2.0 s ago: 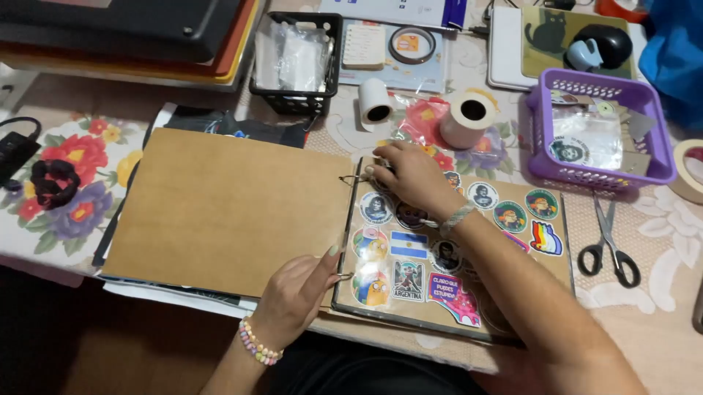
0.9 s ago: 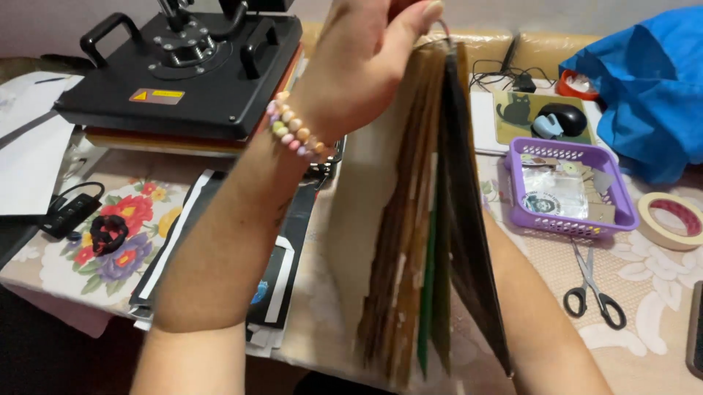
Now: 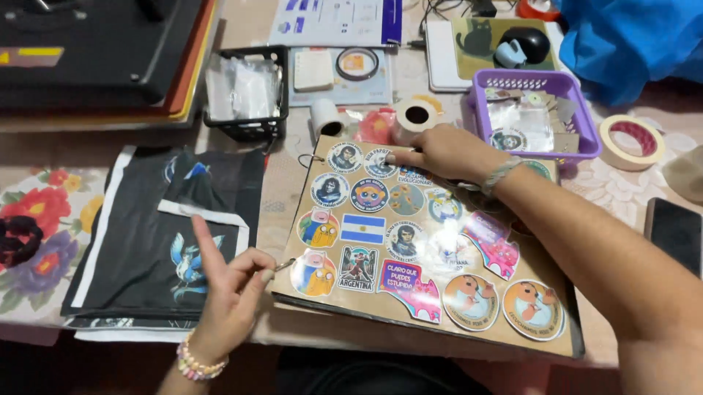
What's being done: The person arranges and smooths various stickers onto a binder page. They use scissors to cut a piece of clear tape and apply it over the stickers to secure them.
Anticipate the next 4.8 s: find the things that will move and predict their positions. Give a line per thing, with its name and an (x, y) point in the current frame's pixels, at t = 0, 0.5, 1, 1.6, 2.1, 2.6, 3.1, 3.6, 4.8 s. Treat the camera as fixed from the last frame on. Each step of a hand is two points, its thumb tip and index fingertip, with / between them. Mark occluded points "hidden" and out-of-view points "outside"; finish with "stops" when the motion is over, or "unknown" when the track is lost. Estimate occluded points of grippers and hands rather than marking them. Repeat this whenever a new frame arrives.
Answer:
ring binder with brown sticker-covered pages: (426, 244) (406, 250) stops
round green cartoon sticker: (452, 207) (452, 207) (452, 207) (452, 207) (447, 206) (452, 207) (448, 188) hidden hidden
left hand: (268, 271)/(196, 222) (287, 309)/(249, 251) (318, 252)/(297, 182) (402, 239)/(407, 173) (402, 238)/(406, 175) (401, 238)/(404, 173) (401, 238)/(405, 174) (397, 238)/(391, 156) (399, 238)/(395, 157)
right hand: (389, 158)/(400, 153) (372, 189)/(400, 184) (448, 185)/(450, 179) (463, 192)/(465, 177) (451, 209)/(452, 202) (451, 212)/(449, 208) (448, 191)/(450, 177) (426, 199)/(428, 179) (425, 187)/(425, 185)

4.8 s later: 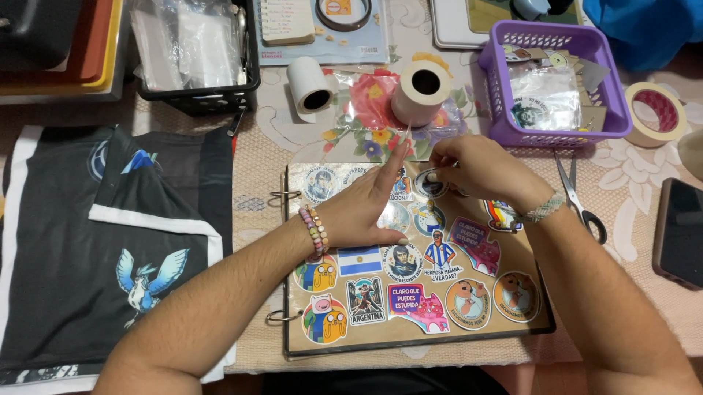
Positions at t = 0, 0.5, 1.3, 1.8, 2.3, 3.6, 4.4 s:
left hand: (408, 238)/(405, 141) (406, 237)/(403, 143) (407, 237)/(404, 137) (330, 204)/(357, 104) (319, 224)/(354, 126) (366, 213)/(391, 140) (393, 217)/(408, 158)
right hand: (436, 173)/(433, 169) (441, 174)/(438, 174) (414, 171)/(426, 153) (383, 235)/(380, 214) (366, 215)/(370, 208) (397, 222)/(401, 199) (424, 221)/(440, 200)

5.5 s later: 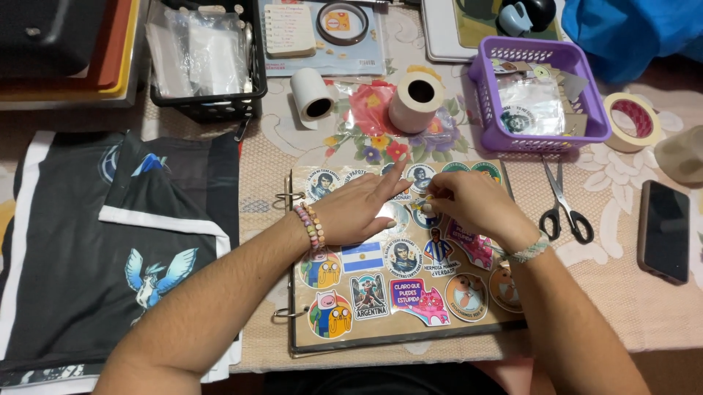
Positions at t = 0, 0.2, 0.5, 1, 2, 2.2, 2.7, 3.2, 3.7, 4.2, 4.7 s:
pink cat sticker with purple text panel: (470, 244) (470, 244) (470, 244) (487, 238) (514, 245) (527, 241) (491, 209) (493, 206) (488, 185) (510, 198) (487, 209)
left hand: (393, 220)/(406, 160) (392, 219)/(405, 159) (392, 220)/(407, 160) (390, 221)/(403, 162) (434, 217)/(453, 159) (432, 219)/(448, 149) (429, 220)/(443, 144) (435, 221)/(447, 140) (439, 189)/(421, 116) (443, 199)/(434, 119) (443, 206)/(433, 127)
right hand: (431, 203)/(433, 201) (428, 205)/(431, 199) (432, 186)/(442, 175) (476, 246)/(481, 221) (481, 237)/(487, 239) (485, 234)/(491, 238) (458, 205)/(462, 204) (458, 202)/(462, 200) (499, 224)/(502, 200) (493, 224)/(502, 204) (500, 212)/(502, 209)

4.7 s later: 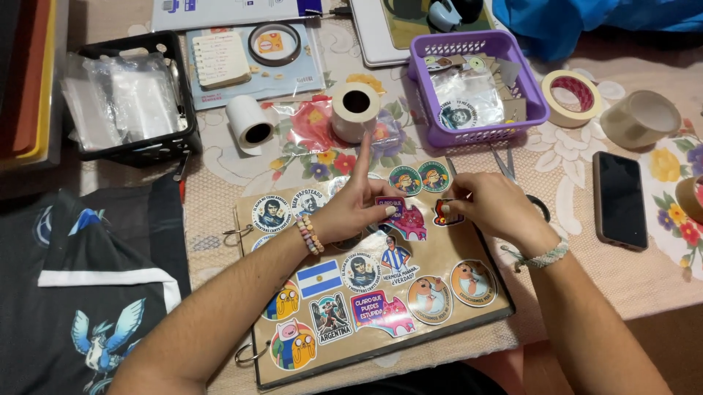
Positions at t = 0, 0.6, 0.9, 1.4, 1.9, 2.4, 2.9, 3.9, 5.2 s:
pink cat sticker with purple text panel: (401, 218) (398, 220) (398, 220) (398, 222) (415, 212) (411, 195) (416, 201) (416, 214) (417, 214)
rainbow sticker: (447, 213) (449, 216) (449, 215) (449, 216) (454, 202) (492, 184) stops
left hand: (392, 211)/(368, 134) (391, 214)/(368, 136) (391, 214)/(369, 137) (390, 215)/(369, 138) (392, 213)/(365, 133) (379, 193)/(343, 114) (379, 201)/(357, 120) (373, 217)/(383, 151) (374, 218)/(395, 161)
right hand: (450, 207)/(453, 204) (453, 211)/(455, 211) (454, 212)/(454, 210) (451, 217)/(451, 212) (459, 208)/(452, 196) (489, 198)/(492, 174) (427, 202)/(429, 181) (425, 217)/(425, 195) (394, 274)/(405, 247)

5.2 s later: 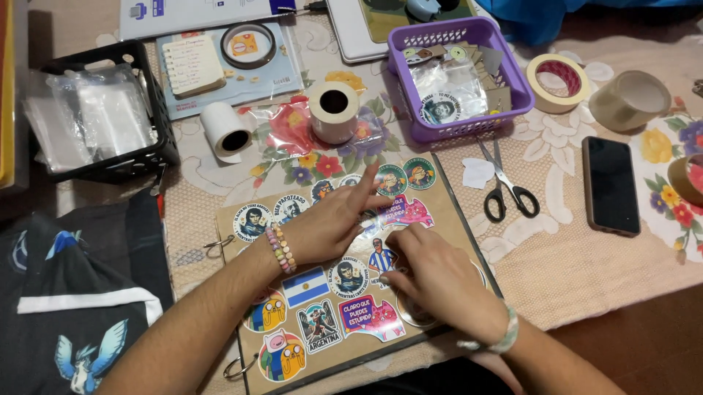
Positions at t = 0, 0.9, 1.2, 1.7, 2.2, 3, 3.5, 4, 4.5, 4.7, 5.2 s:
rainbow sticker: (477, 172) (477, 172) (477, 172) (477, 174) (476, 176) (446, 194) (440, 204) (437, 205) (433, 203) (430, 204) (426, 210)
left hand: (360, 221)/(375, 162) (329, 175)/(338, 165) (313, 220)/(344, 165) (338, 204)/(319, 113) (368, 260)/(373, 175) (359, 249)/(367, 170) (359, 256)/(372, 172) (360, 258)/(373, 173) (362, 255)/(374, 174) (350, 232)/(359, 159) (246, 285)/(223, 190)
right hand: (383, 277)/(393, 248) (324, 293)/(316, 278) (323, 287)/(313, 265) (446, 202)/(449, 194) (478, 197)/(484, 166) (452, 205)/(453, 192) (450, 200)/(443, 187) (444, 202)/(439, 189) (433, 200)/(444, 181) (430, 192)/(444, 168) (310, 296)/(304, 276)

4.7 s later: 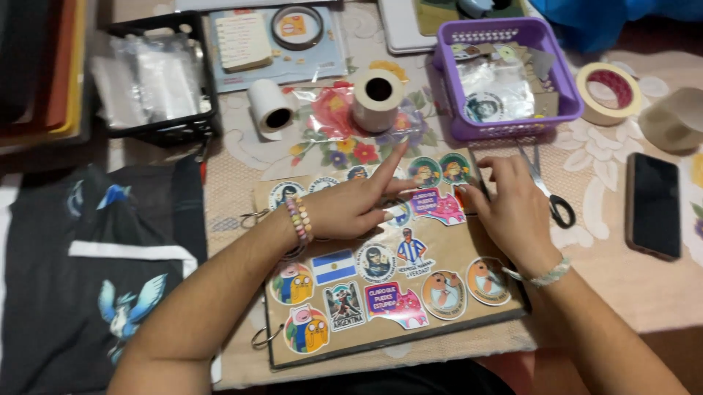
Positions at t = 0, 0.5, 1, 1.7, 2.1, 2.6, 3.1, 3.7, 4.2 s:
Argentina flag sticker: (334, 267) (333, 268) (338, 267) (327, 254) stops
left hand: (385, 215)/(404, 144) (281, 253)/(271, 159) (306, 286)/(306, 188) (305, 289)/(306, 187) (306, 287)/(308, 187) (309, 278)/(309, 189) (321, 255)/(336, 205) stops
right hand: (465, 186)/(482, 165) (339, 273)/(334, 254) (343, 266)/(344, 252) (330, 244)/(335, 246) (329, 250)/(331, 229) (385, 252)/(386, 231) (385, 269)/(386, 243) (385, 259)/(389, 257) (374, 252)/(381, 232)

